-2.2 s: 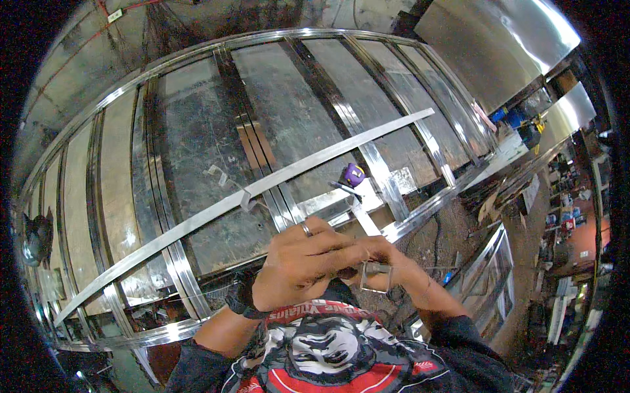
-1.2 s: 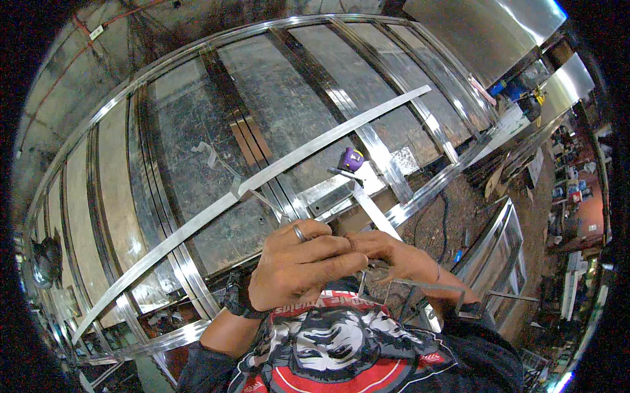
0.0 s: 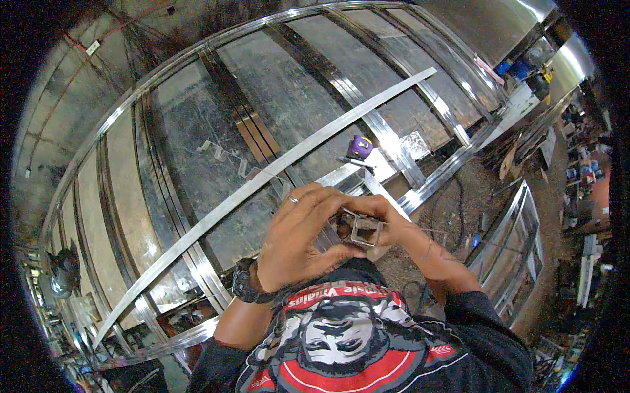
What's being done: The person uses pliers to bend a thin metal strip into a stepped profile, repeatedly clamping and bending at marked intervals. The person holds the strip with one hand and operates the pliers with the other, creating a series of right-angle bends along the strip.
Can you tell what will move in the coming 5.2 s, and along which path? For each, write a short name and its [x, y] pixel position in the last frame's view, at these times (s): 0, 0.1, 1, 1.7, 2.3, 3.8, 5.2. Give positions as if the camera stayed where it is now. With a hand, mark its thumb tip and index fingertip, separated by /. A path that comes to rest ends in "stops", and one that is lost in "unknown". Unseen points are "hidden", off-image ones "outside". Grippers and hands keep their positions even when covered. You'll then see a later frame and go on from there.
thin stepped metal strip: [346, 218] [343, 216] [329, 205] [337, 197] [321, 160] [258, 171] [237, 149]
metal locking pliers: [356, 226] [357, 227] [342, 213] [350, 200] [335, 158] [373, 170] [368, 182]
left hand: [355, 258]/[347, 201] [354, 251]/[347, 197] [337, 227]/[326, 195] [356, 232]/[335, 178] [306, 167]/[312, 173] [259, 204]/[261, 178] [234, 165]/[243, 164]
right hand: [356, 247]/[339, 214] [361, 243]/[339, 213] [341, 225]/[333, 206] [352, 213]/[335, 191] [347, 165]/[333, 145] [357, 165]/[346, 176] [368, 212]/[351, 211]

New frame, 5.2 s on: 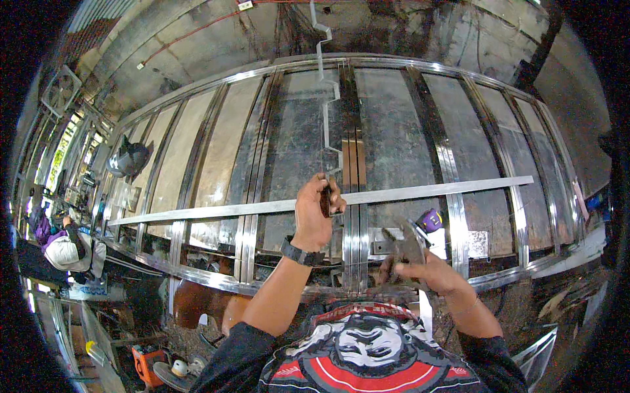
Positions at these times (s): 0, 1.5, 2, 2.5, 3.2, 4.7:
thin stepped metal strip: [330, 169] [358, 173] [355, 179] [354, 175] [352, 184] [363, 182]
metal locking pliers: [411, 251] [378, 240] [371, 244] [367, 238] [385, 224] [422, 240]
left hand: [321, 179]/[328, 182] [334, 193]/[351, 183] [322, 191]/[342, 187] [326, 180]/[346, 184] [320, 174]/[333, 199] [355, 190]/[360, 186]
right hand: [395, 273]/[385, 266] [363, 260]/[372, 260] [352, 265]/[364, 271] [350, 258]/[349, 257] [371, 235]/[364, 239] [415, 254]/[394, 242]

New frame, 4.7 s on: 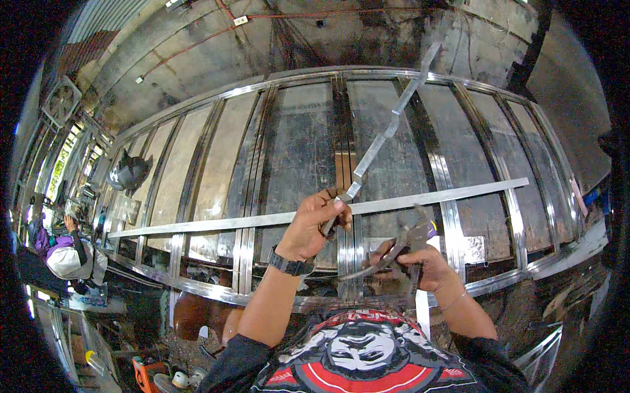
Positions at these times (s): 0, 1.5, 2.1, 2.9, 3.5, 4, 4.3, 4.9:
thin stepped metal strip: [349, 192] [369, 192] [380, 222] [408, 268] [409, 260] [408, 260] [403, 258] [396, 251]
metal locking pliers: [411, 246] [396, 232] [399, 238] [412, 254] [415, 248] [413, 249] [406, 246] [401, 241]
left hand: [341, 201]/[346, 196] [346, 199]/[355, 197] [368, 234]/[366, 224] [391, 284]/[400, 270] [388, 278]/[394, 270] [390, 282]/[400, 269] [387, 280]/[397, 268] [393, 269]/[393, 260]
right hand: [404, 259]/[384, 249] [398, 263]/[392, 246] [403, 261]/[399, 233] [402, 254]/[396, 229] [405, 241]/[403, 227] [411, 252]/[398, 227] [397, 237]/[397, 230] [393, 227]/[393, 222]

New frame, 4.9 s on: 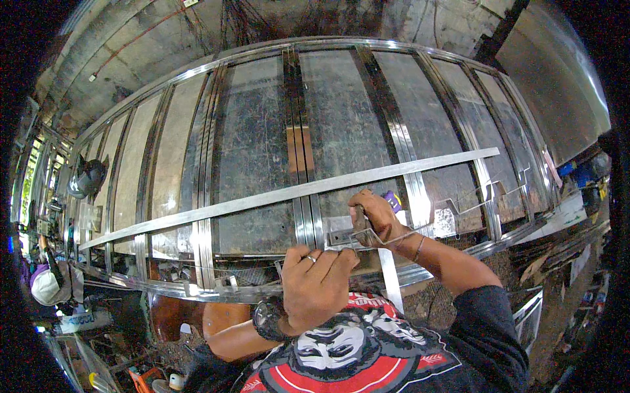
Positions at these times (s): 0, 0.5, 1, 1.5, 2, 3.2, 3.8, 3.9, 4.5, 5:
thin stepped metal strip: [354, 240] [346, 217] [309, 179] [328, 194] [343, 196] [341, 242] [342, 253] [342, 254] [352, 271] [354, 282]
metal locking pliers: [361, 225] [358, 198] [369, 219] [390, 190] [389, 179] [374, 248] [378, 256] [377, 256] [380, 264] [378, 278]
left hand: [351, 262]/[350, 255] [336, 235]/[332, 210] [306, 211]/[306, 190] [317, 226]/[325, 211] [332, 209]/[324, 195] [329, 237]/[334, 229] [322, 244]/[340, 236] [324, 247]/[340, 237] [328, 264]/[346, 252] [331, 273]/[350, 262]
right hand: [351, 211]/[350, 205] [361, 217]/[348, 192] [359, 248]/[352, 230] [373, 174]/[366, 168] [367, 170]/[366, 164] [362, 269]/[356, 254] [361, 273]/[358, 260] [361, 273]/[356, 258] [377, 283]/[351, 252] [376, 295]/[348, 272]

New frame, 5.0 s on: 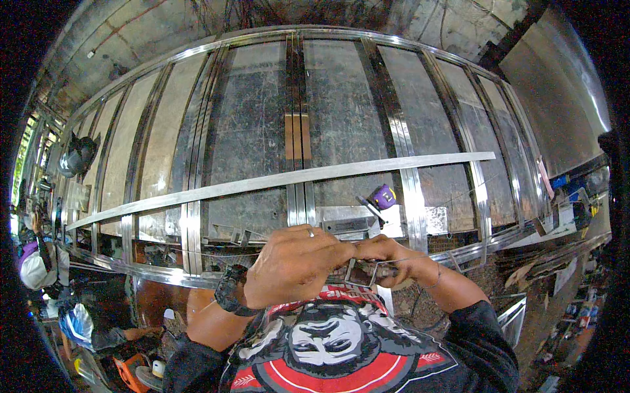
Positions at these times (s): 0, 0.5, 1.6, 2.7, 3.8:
thin stepped metal strip: [351, 273] [351, 276] [356, 272] [352, 241] [331, 182]
metal locking pliers: [374, 271] [375, 275] [372, 265] [374, 240] [353, 225]
left hand: [330, 263]/[351, 252] [329, 270]/[353, 256] [361, 295]/[362, 253] [357, 260]/[348, 226] [316, 193]/[313, 188]
right hand: [371, 288]/[343, 263] [365, 289]/[347, 275] [372, 290]/[341, 257] [359, 248]/[348, 228] [355, 259]/[348, 246]

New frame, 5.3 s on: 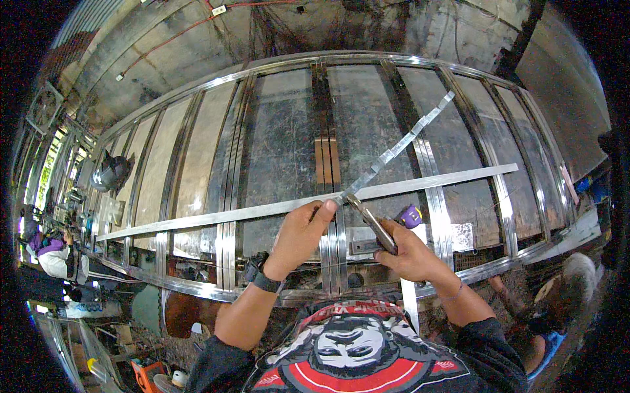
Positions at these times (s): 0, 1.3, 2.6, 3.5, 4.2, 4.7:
thin stepped metal strip: [345, 196] [357, 223] [331, 205] [347, 205] [333, 210] [318, 229]
metal locking pliers: [374, 226] [375, 241] [395, 227] [376, 235] [365, 244] [340, 260]
left hand: [333, 203]/[329, 220] [351, 235]/[333, 233] [335, 224]/[309, 212] [320, 235]/[296, 233] [298, 236]/[299, 213] [280, 256]/[288, 247]
right hand: [379, 255]/[374, 220] [379, 259]/[376, 222] [382, 250]/[380, 233] [360, 266]/[358, 244] [341, 275]/[346, 264] [318, 300]/[324, 291]

